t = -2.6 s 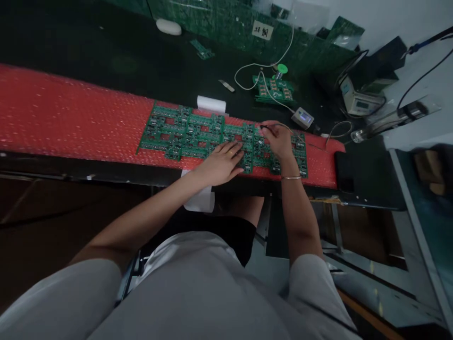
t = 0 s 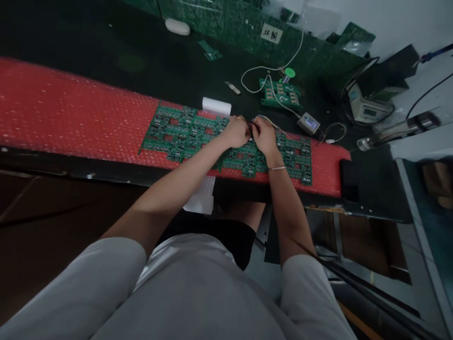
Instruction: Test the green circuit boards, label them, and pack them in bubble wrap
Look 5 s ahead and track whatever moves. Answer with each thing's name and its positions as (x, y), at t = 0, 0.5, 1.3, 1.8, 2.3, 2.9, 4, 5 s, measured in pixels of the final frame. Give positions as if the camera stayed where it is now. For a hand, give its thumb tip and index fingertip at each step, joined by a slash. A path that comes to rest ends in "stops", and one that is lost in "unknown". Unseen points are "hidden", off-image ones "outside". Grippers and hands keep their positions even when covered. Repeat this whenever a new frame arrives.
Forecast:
white test cable with probe connector: (263, 117) (263, 116) (262, 149) (261, 149) (261, 149) (261, 148) (270, 146) (269, 116)
left hand: (249, 135)/(247, 138) (244, 140)/(251, 140) (207, 155)/(218, 138) (194, 198)/(195, 192) (192, 193)/(196, 194) (194, 193)/(196, 194) (245, 167)/(245, 169) (245, 176)/(248, 174)
right hand: (252, 123)/(249, 125) (250, 120)/(248, 125) (248, 154)/(249, 158) (246, 154)/(249, 158) (247, 155)/(249, 158) (247, 155)/(249, 158) (256, 149)/(256, 154) (252, 120)/(254, 126)

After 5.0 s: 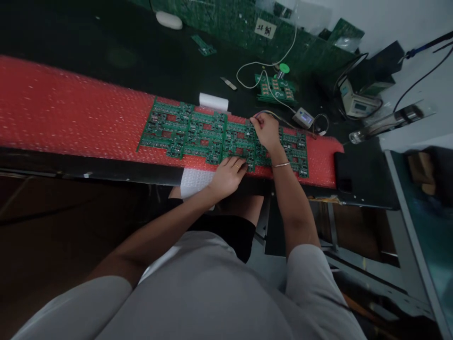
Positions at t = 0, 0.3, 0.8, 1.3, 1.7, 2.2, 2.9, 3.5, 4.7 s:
white test cable with probe connector: (265, 111) (264, 109) (260, 110) (260, 109) (260, 108) (247, 125) (244, 125) (244, 125) (256, 122)
left hand: (244, 170)/(247, 168) (244, 171)/(246, 168) (245, 171)/(246, 167) (245, 171)/(246, 167) (245, 173)/(248, 167) (240, 192)/(243, 176) (197, 191)/(201, 187) (197, 189)/(199, 191) (232, 135)/(233, 137)
right hand: (249, 115)/(251, 122) (247, 113)/(251, 122) (245, 115)/(249, 123) (244, 115)/(249, 122) (243, 115)/(245, 122) (233, 141)/(232, 142) (233, 143)/(233, 144) (234, 143)/(234, 144) (246, 139)/(245, 139)

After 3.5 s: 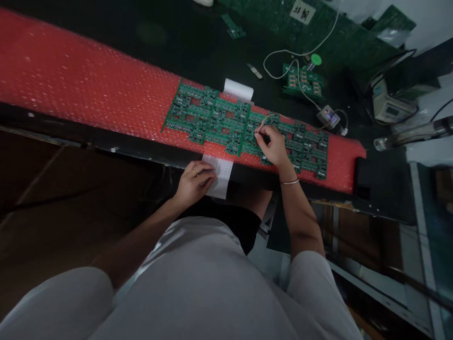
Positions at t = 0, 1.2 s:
white test cable with probe connector: (269, 116) (282, 114)
left hand: (213, 175)/(215, 178) (253, 125)/(253, 128)
right hand: (256, 134)/(254, 135) (269, 131)/(267, 131)

